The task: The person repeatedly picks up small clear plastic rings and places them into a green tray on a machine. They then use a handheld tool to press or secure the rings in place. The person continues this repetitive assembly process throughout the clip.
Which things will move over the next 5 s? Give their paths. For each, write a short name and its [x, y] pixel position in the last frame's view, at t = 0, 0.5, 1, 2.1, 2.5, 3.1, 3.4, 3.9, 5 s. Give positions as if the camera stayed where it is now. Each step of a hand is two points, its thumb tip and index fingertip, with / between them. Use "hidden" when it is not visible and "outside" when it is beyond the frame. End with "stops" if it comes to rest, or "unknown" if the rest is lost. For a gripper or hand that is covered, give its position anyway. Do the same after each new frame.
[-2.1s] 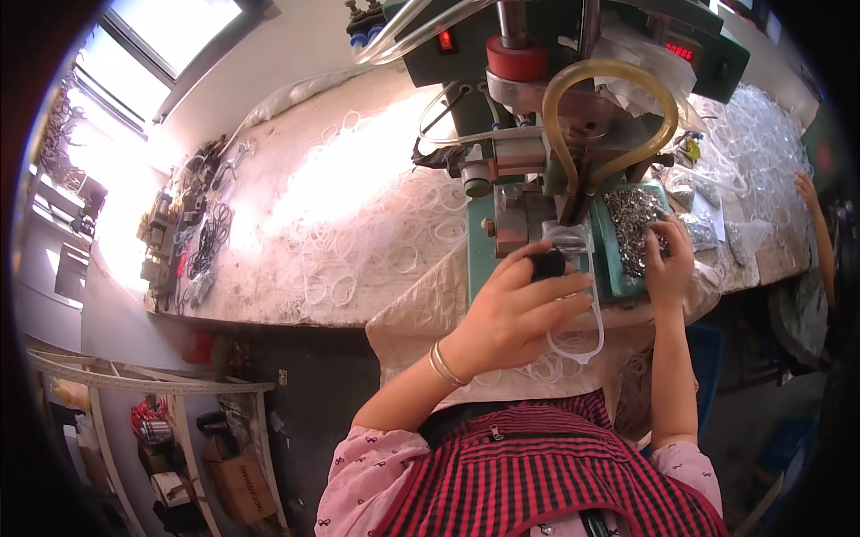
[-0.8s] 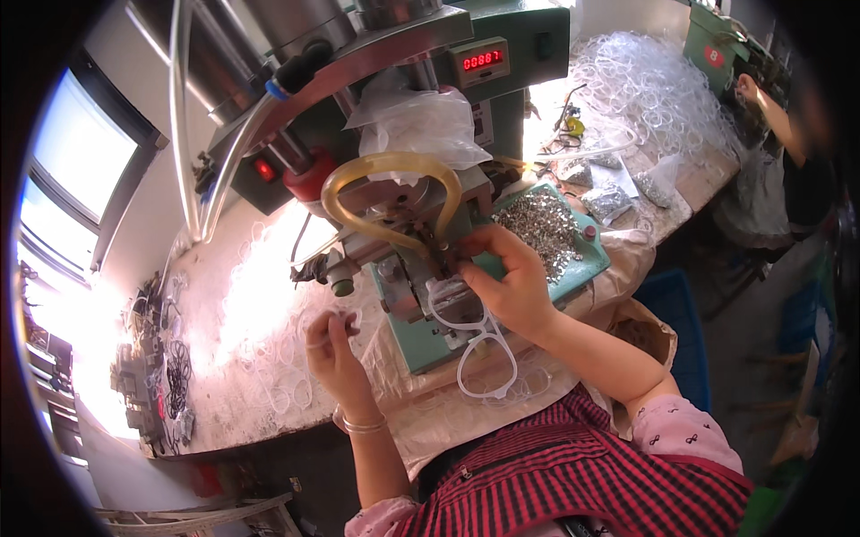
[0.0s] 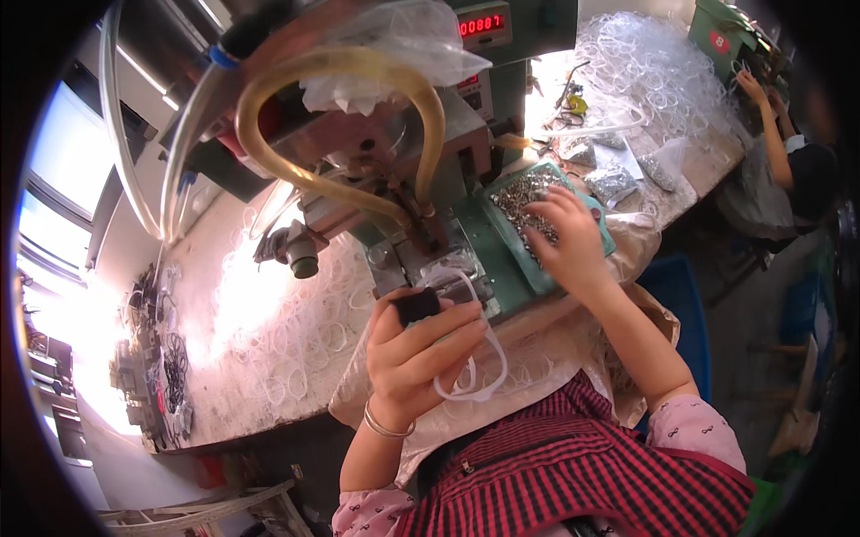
clear plastic eyeglass frame: hidden hidden hidden [273, 298] [473, 330] [480, 321] [480, 321] [480, 321] hidden
clear plastic eyeglass frame: hidden hidden hidden hidden hidden hidden hidden [296, 375] [422, 368]
left hand: [473, 340]/[479, 325] [486, 355]/[484, 334] [277, 255]/[274, 241] [298, 309]/[295, 282] [474, 341]/[482, 326] [351, 389]/[345, 382] [248, 378]/[240, 375] [277, 384]/[271, 376] [426, 384]/[436, 356]
right hand: [531, 230]/[533, 210] [532, 215]/[533, 210] [537, 210]/[534, 204] [446, 259]/[452, 207] [538, 227]/[540, 213] [576, 205]/[575, 199] [556, 200]/[550, 191] [602, 242]/[597, 232] [541, 234]/[542, 216]

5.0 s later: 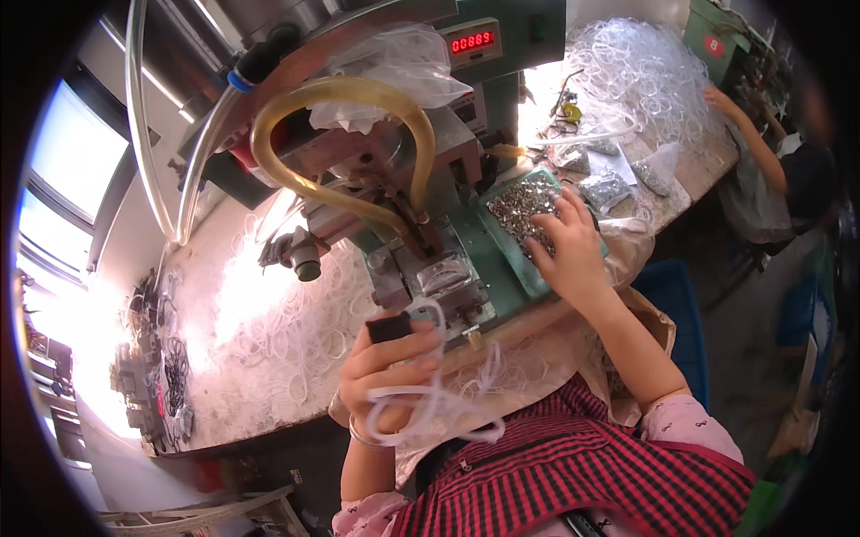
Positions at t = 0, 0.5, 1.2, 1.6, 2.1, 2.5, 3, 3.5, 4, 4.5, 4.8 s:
clear plastic eyeglass frame: [417, 369] [470, 329] [463, 331] [463, 331] [463, 331] [463, 331] hidden hidden hidden hidden hidden
clear plastic eyeglass frame: [441, 415] [478, 365] [489, 399] [347, 373] [340, 361] [368, 375] [464, 328] stops
clear plastic eyeglass frame: hidden hidden hidden hidden hidden hidden hidden hidden [275, 381] [331, 345] [301, 357]
left hand: [421, 385]/[430, 358] [473, 344]/[484, 316] [517, 432]/[540, 408] [309, 343]/[335, 345] [304, 341]/[326, 337] [357, 340]/[389, 335] [478, 296]/[499, 317] [286, 392]/[280, 385] [259, 384]/[266, 383] [295, 341]/[315, 340] [255, 352]/[291, 337]
right hand: [533, 240]/[534, 223] [533, 222]/[537, 214] [527, 218]/[526, 208] [531, 255]/[527, 242] [450, 261]/[452, 218] [489, 262]/[486, 232] [551, 210]/[552, 208] [560, 228]/[556, 218] [605, 247]/[605, 239] [458, 254]/[461, 227] [439, 263]/[441, 223]

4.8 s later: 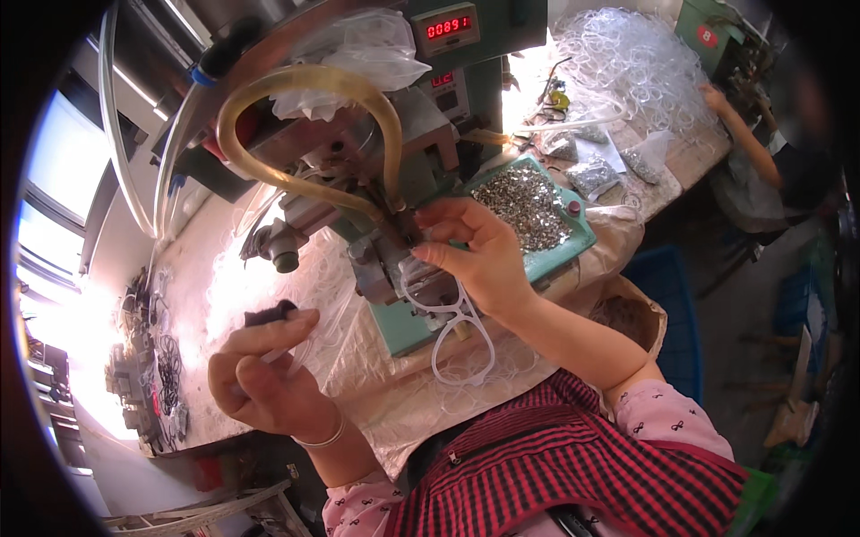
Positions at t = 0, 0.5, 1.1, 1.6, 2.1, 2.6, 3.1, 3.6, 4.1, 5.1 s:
clear plastic eyeglass frame: [285, 349] [410, 315] [443, 309] [446, 309] [450, 320] [450, 320] [450, 320] hidden hidden hidden
clear plastic eyeglass frame: hidden hidden hidden hidden hidden [276, 313] [316, 336] [429, 326] [436, 328] [444, 332]
left hand: [238, 345]/[274, 329] [454, 349]/[398, 370] [498, 355]/[488, 349] [506, 345]/[476, 350] [281, 363]/[287, 354] [283, 305]/[287, 308] [304, 329]/[309, 320] [435, 334]/[427, 323] [466, 332]/[467, 311] [295, 317]/[290, 308]
right hand: [421, 251]/[424, 211] [446, 261]/[442, 222] [540, 224]/[543, 215] [547, 176]/[549, 172] [501, 203]/[499, 192] [561, 244]/[557, 233] [438, 247]/[441, 211] [492, 238]/[483, 206] [525, 212]/[522, 203] [575, 243]/[568, 231]

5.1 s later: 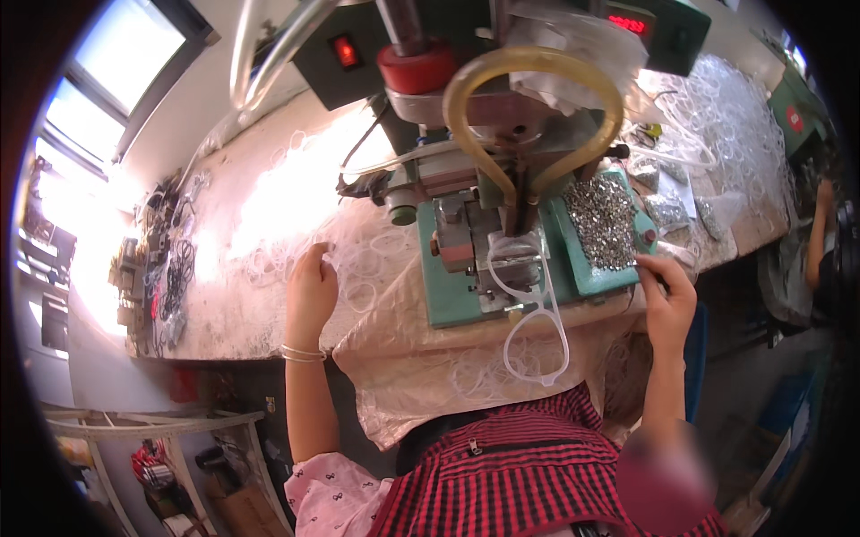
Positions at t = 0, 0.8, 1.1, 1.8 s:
clear plastic eyeglass frame: [336, 262] [305, 244] [510, 310] [519, 302]
left hand: [333, 258]/[331, 248] [386, 243]/[373, 215] [527, 316]/[541, 302] [347, 310]/[353, 303]
right hand: [641, 268]/[639, 255] [511, 240]/[522, 187] [596, 228]/[599, 214] [621, 215]/[620, 205]

